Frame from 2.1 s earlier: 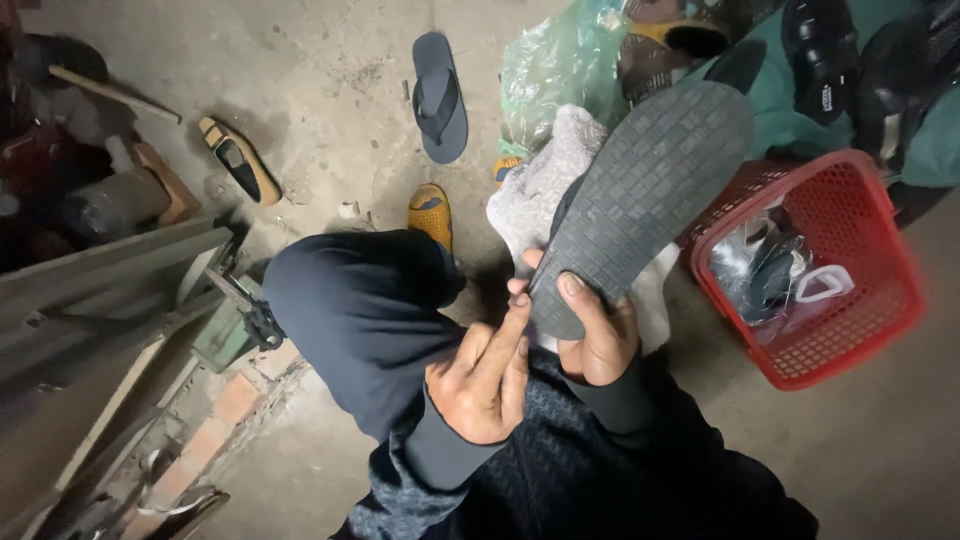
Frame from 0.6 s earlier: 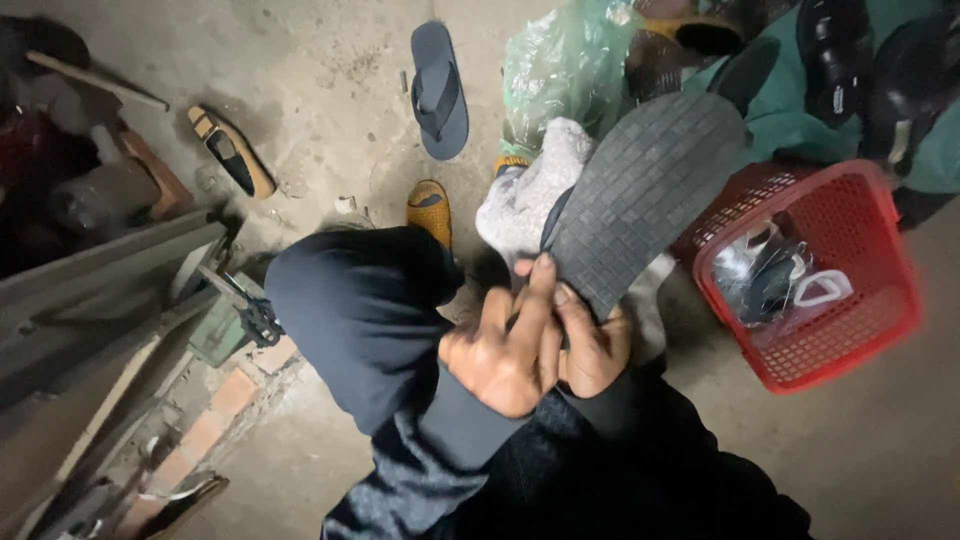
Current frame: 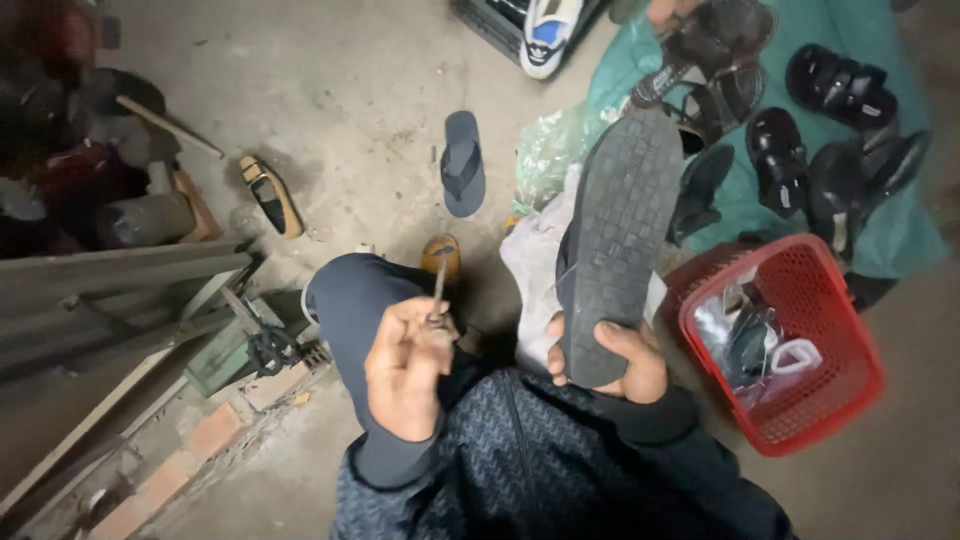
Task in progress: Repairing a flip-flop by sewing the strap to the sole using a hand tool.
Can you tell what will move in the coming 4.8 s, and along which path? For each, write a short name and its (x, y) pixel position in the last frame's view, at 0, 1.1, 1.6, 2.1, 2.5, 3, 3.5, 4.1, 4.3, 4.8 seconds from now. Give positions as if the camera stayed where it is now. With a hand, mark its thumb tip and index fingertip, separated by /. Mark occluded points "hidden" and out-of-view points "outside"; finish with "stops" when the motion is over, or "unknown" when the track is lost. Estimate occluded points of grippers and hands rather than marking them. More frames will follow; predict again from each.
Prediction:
dark grey flip-flop: (618, 240) (588, 245) (605, 233) (612, 230) (617, 220) (618, 202) (609, 231) (643, 198) (639, 203) (498, 279)
wooden-handled awl: (437, 305) (466, 289) (587, 329) (591, 327) (596, 311) (609, 269) (587, 317) (568, 365) (576, 361) (473, 348)
left hand: (441, 326)/(441, 299) (471, 318)/(467, 293) (580, 363)/(589, 325) (582, 366)/(588, 327) (588, 360)/(593, 319) (606, 305)/(619, 272) (574, 334)/(588, 301) (558, 399)/(563, 347) (564, 396)/(570, 347) (375, 339)/(375, 287)
right hand: (604, 329)/(557, 327) (562, 304)/(546, 280) (635, 284)/(538, 271) (638, 282)/(543, 266) (645, 273)/(544, 259) (611, 278)/(630, 248) (618, 261)/(553, 246) (664, 290)/(549, 252) (660, 290)/(542, 258) (541, 345)/(554, 279)

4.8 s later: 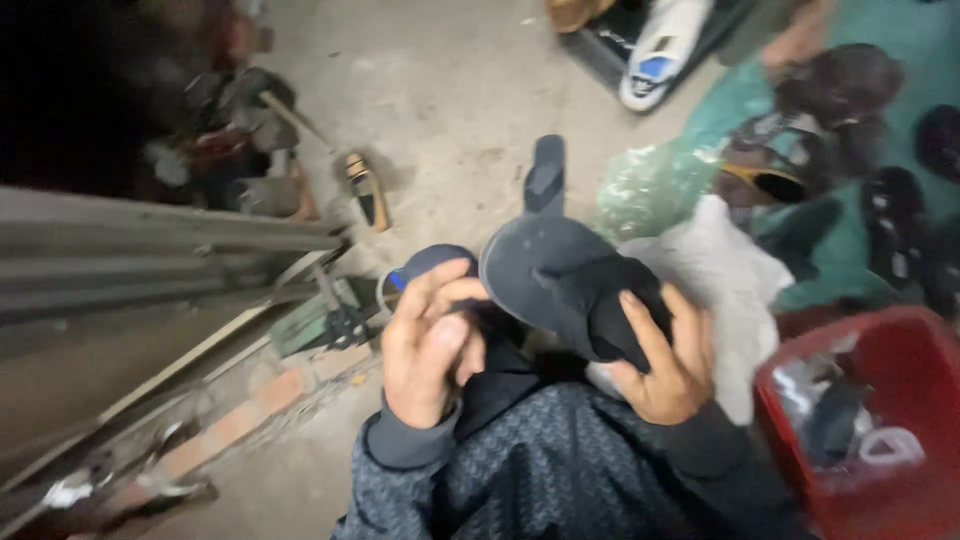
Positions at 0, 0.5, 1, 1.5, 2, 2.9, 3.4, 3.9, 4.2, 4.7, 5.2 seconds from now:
dark grey flip-flop: (573, 288) (537, 277) (549, 285) (572, 278) (567, 273) (593, 236) (589, 233) (589, 231) (586, 233) (581, 226) (593, 227)
wooden-handled awl: (543, 342) (456, 314) (498, 320) (532, 310) (510, 335) (493, 315) (504, 309) (515, 312) (519, 302) (524, 276) (480, 326)
left hand: (458, 315)/(464, 272) (486, 300)/(476, 272) (509, 304)/(517, 282) (522, 311)/(534, 280) (499, 337)/(520, 301) (487, 354)/(492, 322) (495, 348)/(506, 314) (506, 357)/(517, 321) (512, 343)/(524, 306) (520, 304)/(531, 274) (499, 322)/(490, 306)
right hand: (605, 359)/(629, 296) (568, 331)/(570, 301) (550, 302)/(545, 305) (578, 297)/(574, 307) (609, 286)/(549, 328) (545, 310)/(538, 292) (554, 307)/(549, 309) (547, 284)/(538, 279) (550, 291)/(546, 279) (547, 278)/(546, 278) (548, 302)/(546, 290)

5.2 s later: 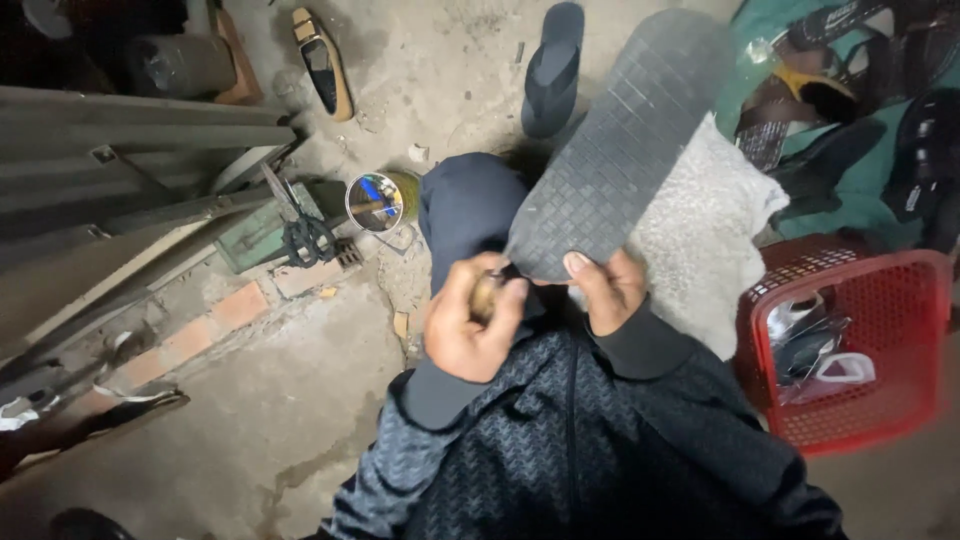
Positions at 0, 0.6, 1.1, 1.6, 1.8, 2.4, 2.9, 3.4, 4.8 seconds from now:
dark grey flip-flop: (618, 150) (540, 182) (645, 69) (636, 58) stops
dark grey flip-flop: (552, 71) (552, 71) (552, 71) (550, 49) (555, 68) (521, 101) (526, 291) (570, 323) (625, 257)
wooden-handled awl: (489, 288) (475, 275) (362, 255) (355, 237) (372, 246) (379, 225) (460, 251) (478, 306) (519, 282)
left hand: (513, 284)/(503, 264) (502, 286)/(496, 291) (397, 239)/(394, 233) (389, 221)/(388, 216) (395, 231)/(396, 224) (405, 213)/(414, 213) (502, 261)/(495, 254) (520, 309)/(512, 270) (569, 274)/(568, 244)
right hand: (569, 256)/(566, 238) (549, 266)/(546, 265) (632, 156)/(658, 119) (546, 141)/(545, 115) (539, 136)/(539, 102) (528, 109)/(534, 67) (547, 261)/(568, 216) (566, 289)/(576, 274) (642, 284)/(631, 245)

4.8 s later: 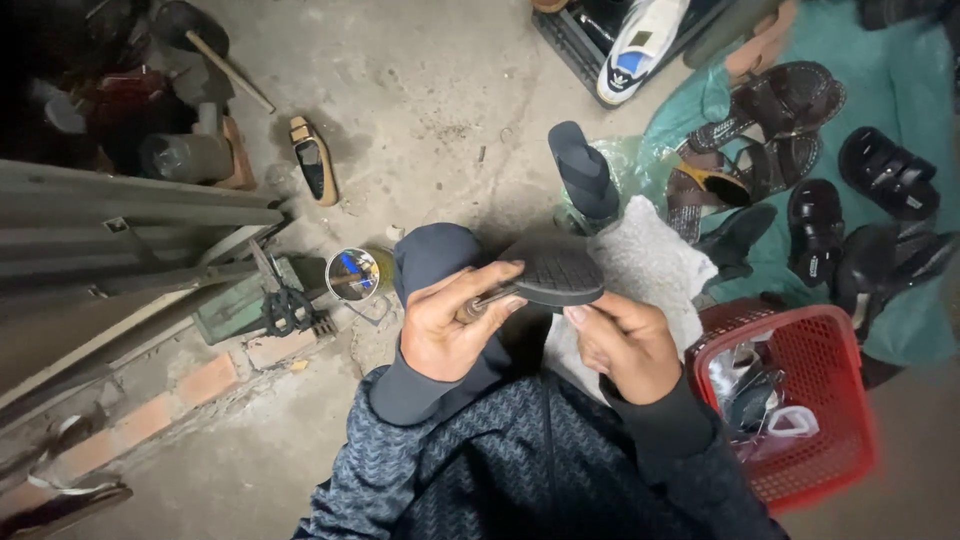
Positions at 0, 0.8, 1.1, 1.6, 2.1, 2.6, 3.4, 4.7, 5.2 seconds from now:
dark grey flip-flop: (549, 270) (541, 221) (555, 207) (558, 209) (555, 209) (565, 200) (563, 201) (614, 249) (624, 266)
wooden-handled awl: (480, 305) (488, 309) (481, 317) (509, 302) (512, 309) (521, 304) (496, 296) (557, 363) (502, 337)
left hand: (518, 299)/(515, 273) (508, 300)/(513, 275) (489, 322)/(488, 301) (497, 338)/(508, 310) (500, 349)/(512, 322) (512, 348)/(523, 317) (493, 309)/(502, 280) (540, 353)/(559, 340) (527, 342)/(521, 310)
right hand: (579, 312)/(567, 282) (564, 283)/(554, 298) (535, 290)/(530, 275) (538, 296)/(535, 274) (540, 296)/(538, 277) (541, 292)/(539, 274) (538, 291)/(534, 275) (608, 295)/(544, 271) (605, 334)/(584, 325)

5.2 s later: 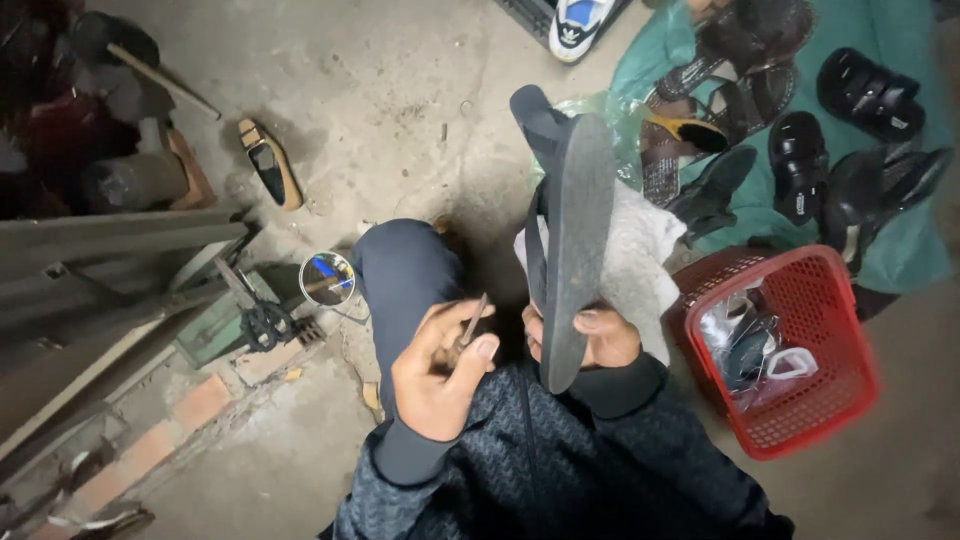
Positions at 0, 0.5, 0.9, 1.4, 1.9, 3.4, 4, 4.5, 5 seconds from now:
dark grey flip-flop: (573, 252) (535, 249) (518, 233) (517, 226) (512, 223) (505, 231) (461, 304) (443, 290) (482, 287)
wooden-handled awl: (465, 336) (452, 284) (433, 304) (461, 302) (458, 306) (419, 303) (397, 291) (385, 290) (421, 275)
left hand: (490, 338)/(482, 305) (476, 293)/(454, 255) (438, 322)/(432, 285) (457, 338)/(464, 310) (455, 346)/(463, 313) (422, 315)/(417, 283) (428, 298)/(430, 280) (411, 294)/(421, 280) (450, 286)/(449, 259)
right hand: (575, 316)/(552, 308) (525, 305)/(530, 308) (503, 278)/(495, 270) (496, 272)/(502, 254) (497, 270)/(505, 238) (495, 270)/(508, 239) (494, 368)/(481, 303) (518, 356)/(489, 295) (521, 355)/(483, 314)

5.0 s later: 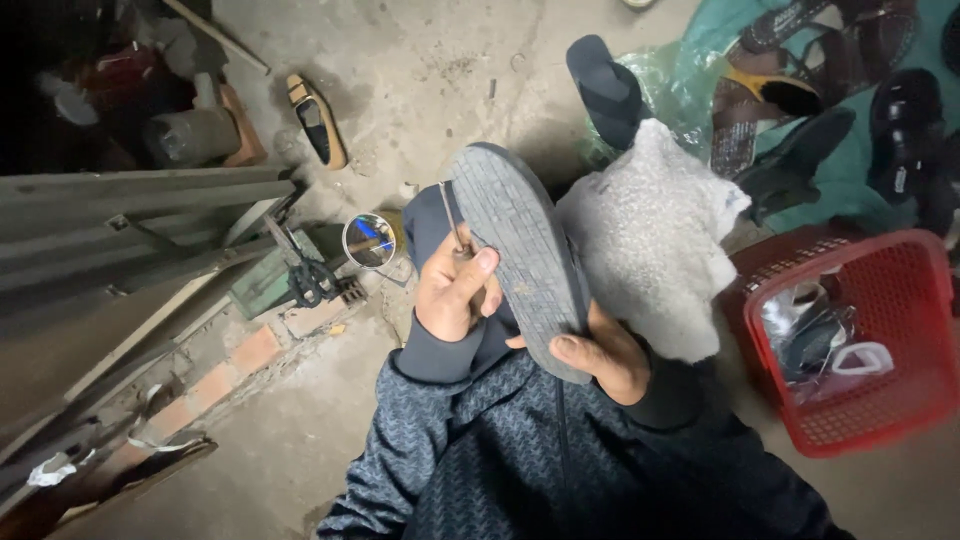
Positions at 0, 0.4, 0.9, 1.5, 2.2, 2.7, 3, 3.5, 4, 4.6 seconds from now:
dark grey flip-flop: (522, 261) (567, 232) (617, 206) (634, 194) (655, 191) (671, 185) (675, 178) (687, 165) (666, 187) (828, 247)
wooden-handled awl: (459, 245) (493, 237) (598, 278) (619, 304) (646, 292) (654, 284) (664, 270) (677, 249) (680, 262) (330, 291)
left hand: (488, 257)/(489, 229) (509, 246)/(503, 218) (587, 323)/(600, 279) (615, 330)/(621, 285) (634, 339)/(648, 298) (638, 333)/(648, 291) (647, 315)/(660, 275) (664, 288)/(687, 251) (657, 278)/(677, 241) (332, 295)/(323, 277)
right hand: (560, 338)/(522, 291) (606, 269)/(547, 262) (659, 272)/(570, 247) (682, 243)/(581, 210) (699, 247)/(600, 233) (714, 243)/(595, 242) (718, 236)/(596, 235) (677, 237)/(692, 206) (710, 247)/(618, 214) (818, 257)/(847, 234)

